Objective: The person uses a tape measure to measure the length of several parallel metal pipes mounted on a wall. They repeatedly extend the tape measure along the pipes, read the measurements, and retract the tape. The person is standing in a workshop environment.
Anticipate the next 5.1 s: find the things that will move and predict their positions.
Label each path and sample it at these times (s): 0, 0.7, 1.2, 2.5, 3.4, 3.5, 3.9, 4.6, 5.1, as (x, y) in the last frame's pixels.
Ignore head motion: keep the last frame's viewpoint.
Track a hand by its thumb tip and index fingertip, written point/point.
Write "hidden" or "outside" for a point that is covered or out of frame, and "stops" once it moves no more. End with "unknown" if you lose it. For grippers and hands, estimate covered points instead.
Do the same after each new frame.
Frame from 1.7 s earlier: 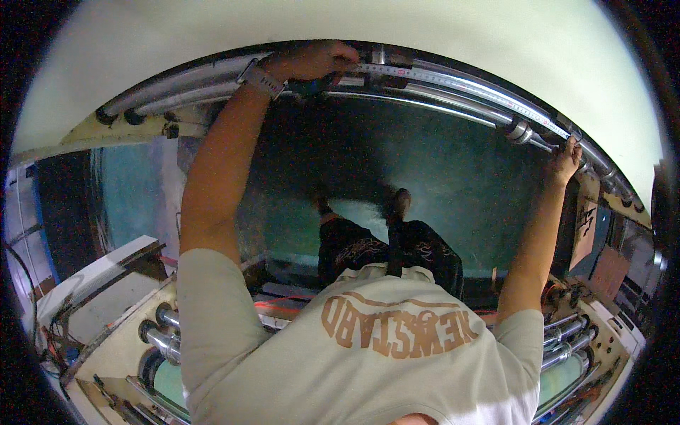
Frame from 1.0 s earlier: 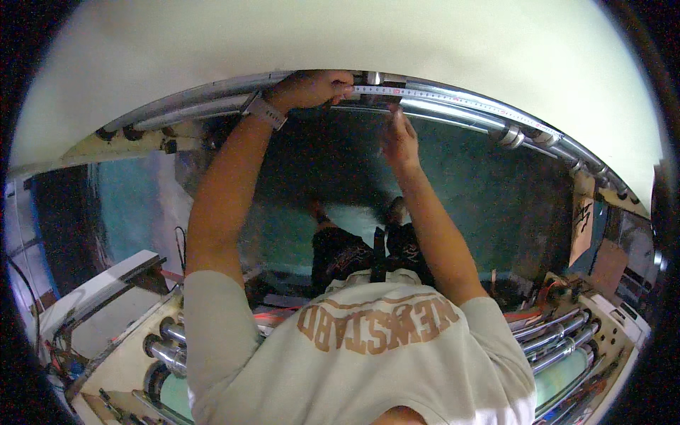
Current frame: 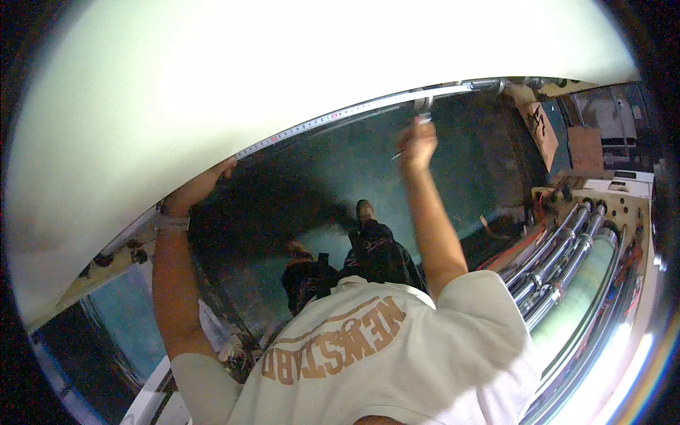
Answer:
green tape measure with white blade: (225, 170) (232, 170) (226, 174) (225, 165) (224, 163) (224, 163) (223, 163) (206, 181) (207, 182)
small metal hex key: (408, 145) (467, 87) (473, 89) (480, 84) (481, 85) (482, 84) (480, 84) (473, 85) (470, 90)
left hand: (231, 159)/(227, 168) (241, 156)/(236, 162) (243, 156)/(237, 157) (238, 142)/(236, 154) (236, 145)/(236, 156) (235, 144)/(235, 155) (237, 143)/(237, 153) (225, 152)/(224, 158) (224, 155)/(223, 161)
right hand: (412, 119)/(408, 125) (465, 77)/(466, 82) (470, 77)/(470, 79) (475, 72)/(473, 73) (474, 72)/(472, 72) (474, 72)/(473, 72) (474, 72)/(473, 72) (466, 74)/(469, 78) (467, 75)/(468, 79)

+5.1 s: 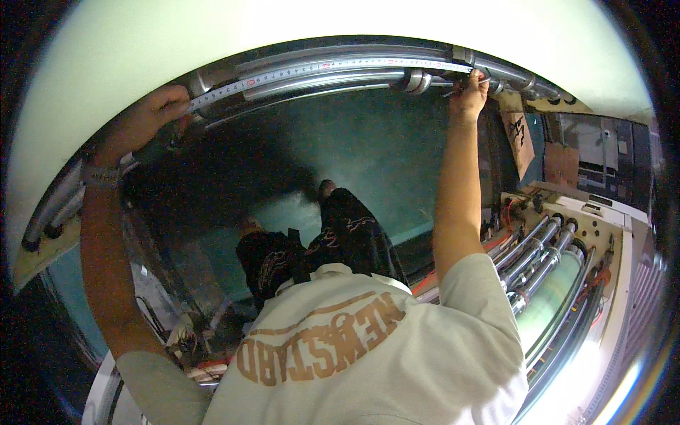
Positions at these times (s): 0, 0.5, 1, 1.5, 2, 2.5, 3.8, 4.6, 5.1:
green tape measure with white blade: (161, 138) (162, 137) (166, 136) (182, 120) (183, 115) (180, 117) (182, 114) (183, 114) (163, 140)
small metal hex key: (476, 84) (480, 83) (483, 82) (485, 81) (488, 83) (486, 82) (488, 81) (489, 80) (483, 81)
left hand: (186, 106)/(185, 114) (187, 106)/(185, 114) (191, 107)/(190, 113) (204, 93)/(202, 101) (207, 94)/(208, 98) (201, 94)/(197, 104) (205, 94)/(202, 105) (203, 94)/(199, 103) (185, 110)/(181, 118)

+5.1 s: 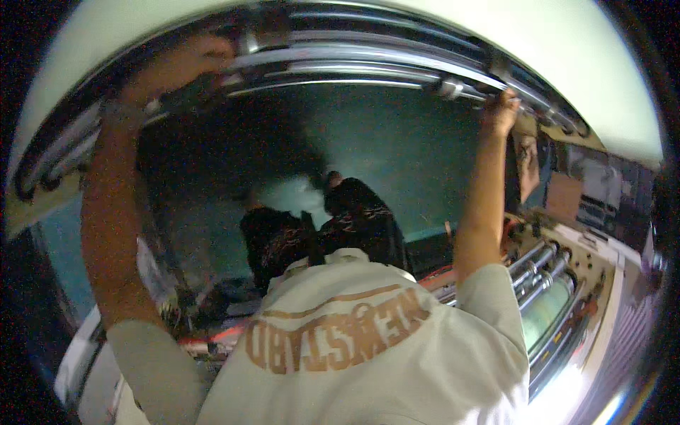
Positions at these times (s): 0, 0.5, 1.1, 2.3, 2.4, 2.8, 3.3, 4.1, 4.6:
green tape measure with white blade: (193, 93) (197, 95) (212, 82) (211, 78) (209, 79) (220, 185) (210, 245) (186, 253) (205, 241)
small metal hex key: (516, 104) (510, 104) (517, 108) (517, 105) (518, 104) (462, 79) (315, 51) (318, 68) (303, 109)
left hand: (229, 64)/(222, 72) (236, 65)/(231, 74) (255, 58)/(249, 67) (251, 59)/(247, 65) (248, 63)/(243, 69) (238, 171)/(236, 172) (219, 226)/(217, 225) (191, 240)/(192, 236) (212, 224)/(210, 226)
right hand: (508, 89)/(504, 90) (514, 96)/(508, 96) (516, 96)/(514, 96) (516, 93)/(513, 93) (514, 91)/(510, 92) (418, 92)/(404, 76) (331, 61)/(320, 55) (312, 74)/(311, 88) (303, 112)/(302, 116)

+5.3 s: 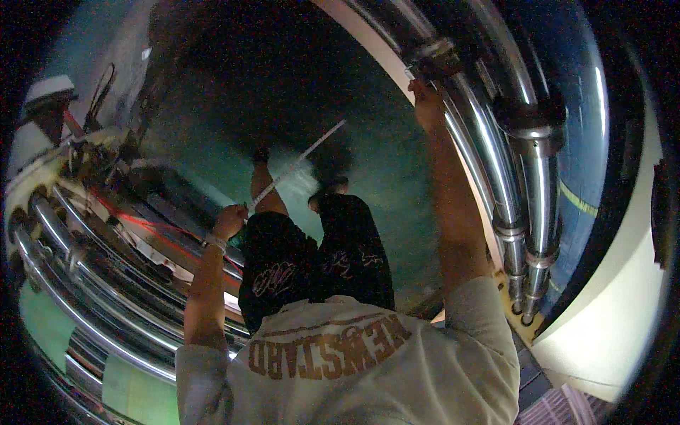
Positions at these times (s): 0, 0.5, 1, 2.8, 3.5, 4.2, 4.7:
green tape measure with white blade: (237, 231) (245, 214) (242, 224) (205, 209) (223, 192) (202, 187) (215, 184)
small metal hex key: (411, 74) (427, 64) (422, 61) (406, 81) (389, 66) (394, 79) (393, 76)
left hand: (243, 212)/(242, 216) (250, 199)/(249, 193) (246, 204)/(245, 206) (213, 195)/(211, 198) (240, 175)/(236, 182) (201, 160)/(204, 164) (218, 161)/(219, 168)
right hand: (414, 86)/(411, 87) (423, 81)/(423, 79) (419, 72)/(421, 72) (410, 82)/(406, 88) (396, 68)/(393, 74) (396, 67)/(402, 64) (404, 64)/(406, 64)

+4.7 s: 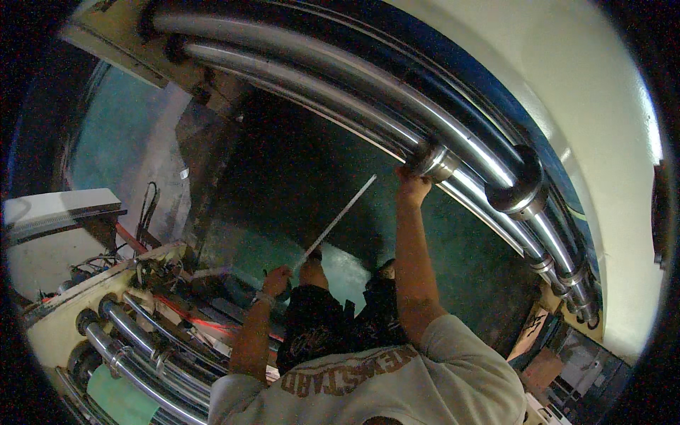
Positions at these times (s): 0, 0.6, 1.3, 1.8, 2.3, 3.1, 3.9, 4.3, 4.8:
green tape measure with white blade: (283, 289) (281, 288) (271, 293) (279, 291) (290, 277) (286, 279) (263, 289) (275, 274) (263, 273)
small metal hex key: (410, 175) hidden hidden hidden (444, 206) (451, 185) (405, 190) (407, 186) (416, 200)
steel shaft collar ring: (431, 160) (437, 163) (436, 160) (437, 160) (439, 162) (432, 165) (432, 167) (439, 171) (450, 181)
left hand: (282, 270)/(284, 275) (288, 277)/(286, 269) (276, 277)/(275, 278) (285, 275)/(284, 277) (301, 261)/(297, 261) (296, 267)/(293, 270) (268, 275)/(266, 274) (283, 259)/(283, 256) (277, 259)/(273, 261)
right hand: (416, 162)/(418, 160) (413, 169)/(418, 161) (430, 164)/(428, 159) (425, 167)/(431, 160) (424, 182)/(425, 173) (490, 189)/(470, 204) (435, 170)/(421, 156) (444, 167)/(427, 155) (449, 182)/(437, 170)

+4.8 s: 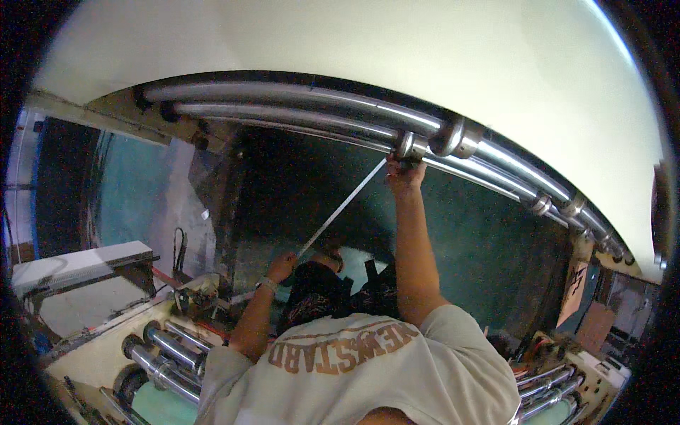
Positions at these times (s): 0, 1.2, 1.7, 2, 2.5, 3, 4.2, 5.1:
green tape measure with white blade: (287, 273) (269, 264) (266, 259) (266, 262) (257, 224) (374, 165) (383, 158) (382, 154)
small metal hex key: (395, 175) (403, 176) (406, 172) (408, 175) (495, 234) (549, 229) (536, 224) (537, 222)
steel shaft collar ring: (410, 148) (423, 155) (426, 156) (429, 158) stops
left hand: (296, 258)/(293, 261) (280, 247)/(279, 247) (279, 243)/(275, 245) (280, 246)/(277, 250) (272, 213)/(272, 211) (397, 160)/(391, 158) (418, 152)/(411, 153) (422, 153)/(413, 154)
right hand: (418, 152)/(405, 145) (432, 163)/(417, 151) (432, 161)/(420, 151) (436, 165)/(421, 153) (496, 222)/(487, 217) (550, 216)/(545, 211) (553, 210)/(552, 210) (554, 209)/(552, 207)

